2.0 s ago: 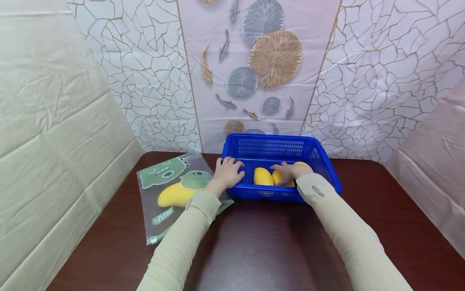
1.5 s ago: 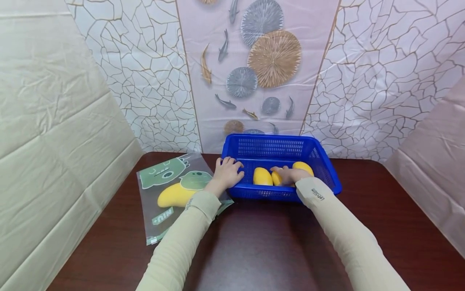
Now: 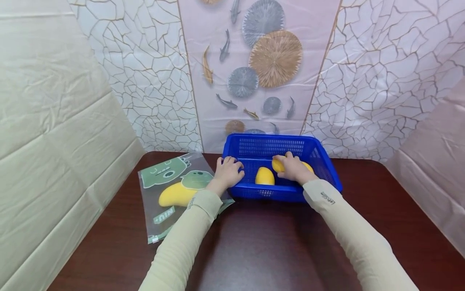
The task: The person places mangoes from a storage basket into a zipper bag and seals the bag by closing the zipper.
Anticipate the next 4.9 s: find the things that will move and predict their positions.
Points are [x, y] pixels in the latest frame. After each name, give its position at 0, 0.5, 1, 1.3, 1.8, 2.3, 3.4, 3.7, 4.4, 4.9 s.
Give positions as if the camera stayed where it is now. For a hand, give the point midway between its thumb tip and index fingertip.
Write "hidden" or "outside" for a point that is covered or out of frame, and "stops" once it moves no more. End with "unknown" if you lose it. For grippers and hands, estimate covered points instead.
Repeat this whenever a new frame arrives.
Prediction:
yellow mango: [283, 167] [282, 170] [281, 168] [281, 168] [281, 164] [282, 166] [286, 169] [287, 171] [284, 180] [277, 186]
right hand: [279, 166] [277, 168] [277, 166] [278, 166] [279, 161] [281, 163] [287, 168] [288, 171] [284, 180] [278, 186]

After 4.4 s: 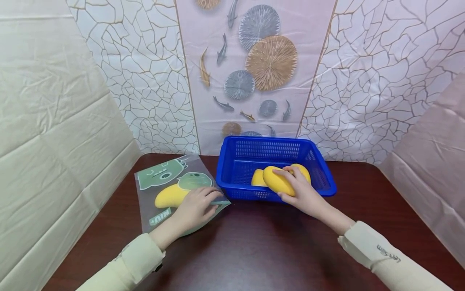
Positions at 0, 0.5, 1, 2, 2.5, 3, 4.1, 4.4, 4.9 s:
yellow mango: [280, 181] [273, 187] [266, 195] [247, 214] [240, 221] [232, 226] [216, 228] stops
left hand: [225, 200] [215, 201] [204, 205] [193, 212] stops
right hand: [279, 181] [273, 187] [266, 196] [248, 215] [243, 224] [236, 229] [219, 232] [216, 231] [214, 229]

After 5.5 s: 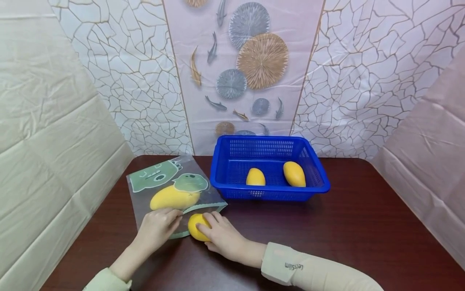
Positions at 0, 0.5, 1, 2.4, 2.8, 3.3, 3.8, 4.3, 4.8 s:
yellow mango: [202, 228] [195, 228] [190, 226] [184, 207] [181, 197] [182, 194] stops
yellow mango: [174, 197] [174, 197] [174, 197] [172, 190] [172, 181] [173, 177] stops
left hand: [186, 216] [186, 215] [184, 215] [183, 212] [182, 210] [180, 210] [179, 212] [181, 212] [185, 206]
right hand: [206, 232] [201, 233] [197, 231] [186, 219] [188, 211] [191, 208] [191, 218] [200, 225] [212, 225]

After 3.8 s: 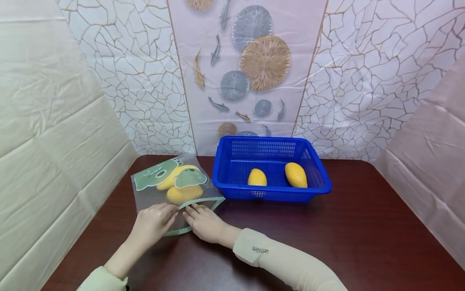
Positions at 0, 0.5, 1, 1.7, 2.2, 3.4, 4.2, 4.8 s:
left hand: [182, 211] [183, 210] [188, 205] [202, 196] [213, 192] [245, 169] stops
right hand: [193, 217] [201, 224] [214, 224] [229, 211] [239, 200] [260, 170] [265, 165] [262, 162]

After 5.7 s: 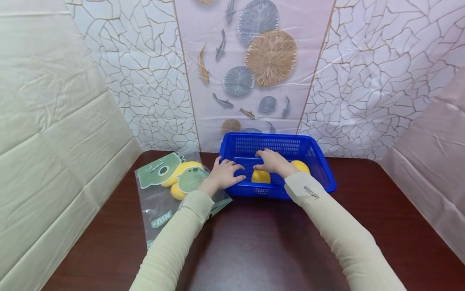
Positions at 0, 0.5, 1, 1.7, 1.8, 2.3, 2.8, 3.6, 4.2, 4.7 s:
yellow mango: [261, 175] [261, 175] [261, 175] [260, 179] [261, 179] [258, 178] [256, 175] [261, 164] stops
right hand: [259, 162] [258, 165] [254, 166] [255, 168] [255, 169] [256, 174] [250, 172] [255, 169] [254, 166] [256, 162]

